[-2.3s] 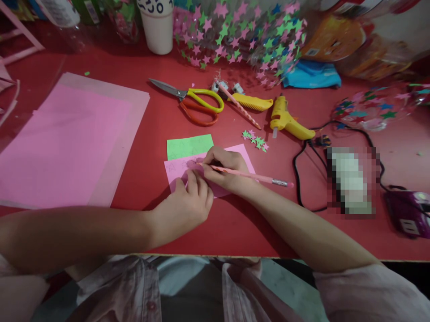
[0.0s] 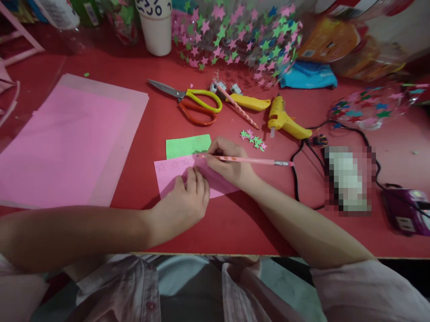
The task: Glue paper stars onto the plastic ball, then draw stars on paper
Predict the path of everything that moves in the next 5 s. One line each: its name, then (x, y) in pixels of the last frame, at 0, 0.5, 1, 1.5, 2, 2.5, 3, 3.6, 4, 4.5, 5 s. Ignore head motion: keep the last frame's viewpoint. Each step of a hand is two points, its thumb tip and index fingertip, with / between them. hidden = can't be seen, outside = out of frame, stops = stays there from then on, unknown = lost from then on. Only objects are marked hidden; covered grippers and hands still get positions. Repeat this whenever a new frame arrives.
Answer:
pink pencil with eraser tip: (245, 160) (251, 160) (250, 161) (242, 166) (245, 167) (250, 165) (248, 170) (243, 173) (259, 151) (250, 160) (248, 160)
small pink paper with drawn stars: (200, 174) (200, 174) (199, 174) (199, 174) (199, 174) (199, 174) (200, 174) (200, 174) (198, 175) (191, 178) (191, 178)
right hand: (204, 155)/(213, 158) (209, 160)/(217, 161) (208, 160)/(216, 162) (200, 161)/(207, 163) (204, 159)/(211, 162) (209, 158)/(216, 160) (207, 162)/(214, 164) (203, 167)/(209, 170) (214, 143)/(219, 151) (208, 160)/(214, 163) (207, 160)/(214, 163)

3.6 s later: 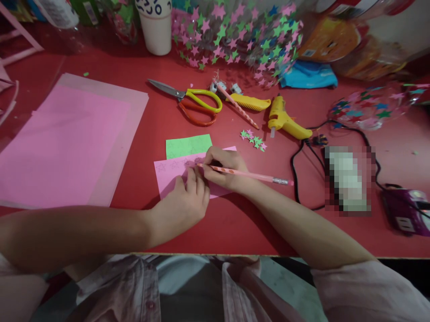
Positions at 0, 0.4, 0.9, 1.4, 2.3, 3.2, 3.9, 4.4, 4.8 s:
pink pencil with eraser tip: (243, 174) (259, 151) (250, 160) (249, 160) (252, 158) (252, 160) (245, 166) (251, 165) (253, 165)
small pink paper with drawn stars: (200, 174) (199, 175) (191, 178) stops
right hand: (204, 167)/(209, 170) (214, 143)/(219, 151) (208, 160)/(214, 163) (207, 160)/(214, 163) (212, 158)/(218, 159) (210, 159)/(217, 161) (203, 162)/(211, 164) (211, 159)/(216, 161) (214, 159)/(218, 161)

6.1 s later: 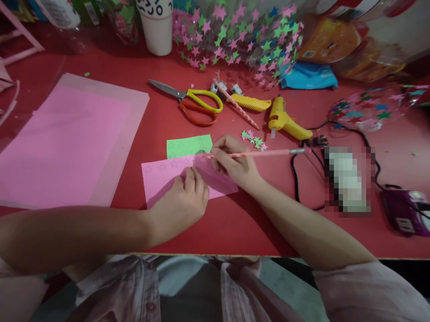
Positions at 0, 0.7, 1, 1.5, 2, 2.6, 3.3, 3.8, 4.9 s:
pink pencil with eraser tip: (259, 154) (253, 160) (252, 160) (252, 159) (258, 156) (254, 160) (249, 166) (256, 164) (252, 172)
right hand: (210, 150)/(216, 154) (211, 163)/(216, 165) (211, 158)/(216, 162) (211, 156)/(216, 159) (215, 159)/(222, 161) (210, 160)/(218, 163) (208, 161)/(215, 164) (213, 159)/(219, 161) (210, 166)/(214, 169)

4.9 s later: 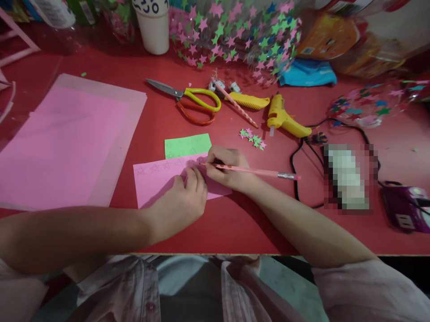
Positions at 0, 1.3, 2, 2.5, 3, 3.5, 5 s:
pink pencil with eraser tip: (251, 171) (254, 156) (257, 154) (262, 152) (258, 158) (251, 164) (255, 168)
right hand: (208, 165)/(213, 168) (212, 156)/(220, 159) (215, 155)/(221, 155) (218, 158)/(223, 157) (214, 158)/(220, 159) (206, 158)/(215, 161) (212, 162)/(218, 164)

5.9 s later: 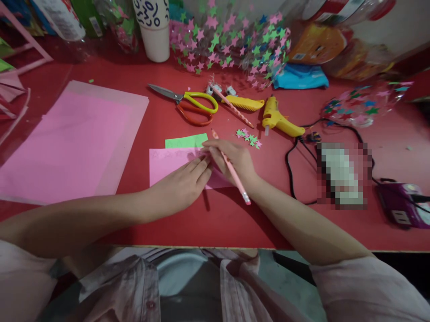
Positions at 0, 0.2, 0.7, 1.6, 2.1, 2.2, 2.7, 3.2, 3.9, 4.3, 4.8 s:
pink pencil with eraser tip: (230, 167) (222, 168) (226, 162) (217, 171) (219, 167) (219, 166) (219, 165) (218, 165) (224, 165) (224, 165) (218, 169)
small pink paper with drawn stars: (192, 169) (191, 166) (198, 161) (205, 162) stops
left hand: (198, 179)/(211, 166) (188, 165)/(193, 164) (180, 170)/(182, 149) (173, 158)/(182, 146) (170, 159)/(183, 148) (170, 159)/(183, 148) (170, 159)/(183, 149) (170, 159)/(184, 151) (169, 159)/(183, 155) stops
right hand: (211, 148)/(201, 148) (209, 155)/(199, 153) (212, 145)/(204, 146) (188, 168)/(185, 167) (186, 170)/(191, 170) (186, 169)/(190, 171) (186, 166)/(190, 166) (186, 164)/(192, 165) (190, 169)/(194, 168) (191, 169)/(195, 168) (185, 169)/(188, 170)

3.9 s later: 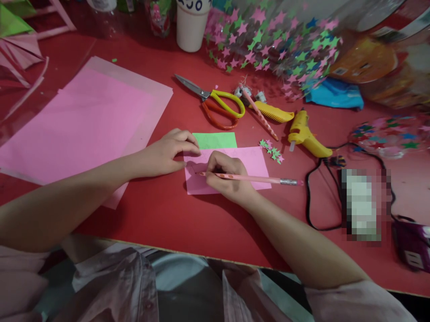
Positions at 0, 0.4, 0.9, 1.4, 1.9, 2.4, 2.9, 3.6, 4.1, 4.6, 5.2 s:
pink pencil with eraser tip: (249, 178) (248, 178) (241, 181) (238, 184) (246, 183) (246, 186) (240, 190) (261, 172) (250, 173) stops
right hand: (208, 175)/(214, 175) (208, 175)/(214, 175) (203, 174)/(207, 176) (200, 174)/(206, 176) (206, 172)/(213, 174) (207, 175)/(211, 176) (203, 180)/(207, 182) (213, 165)/(220, 165) (209, 170)/(213, 172) (209, 167)/(215, 170) (210, 165)/(218, 168)

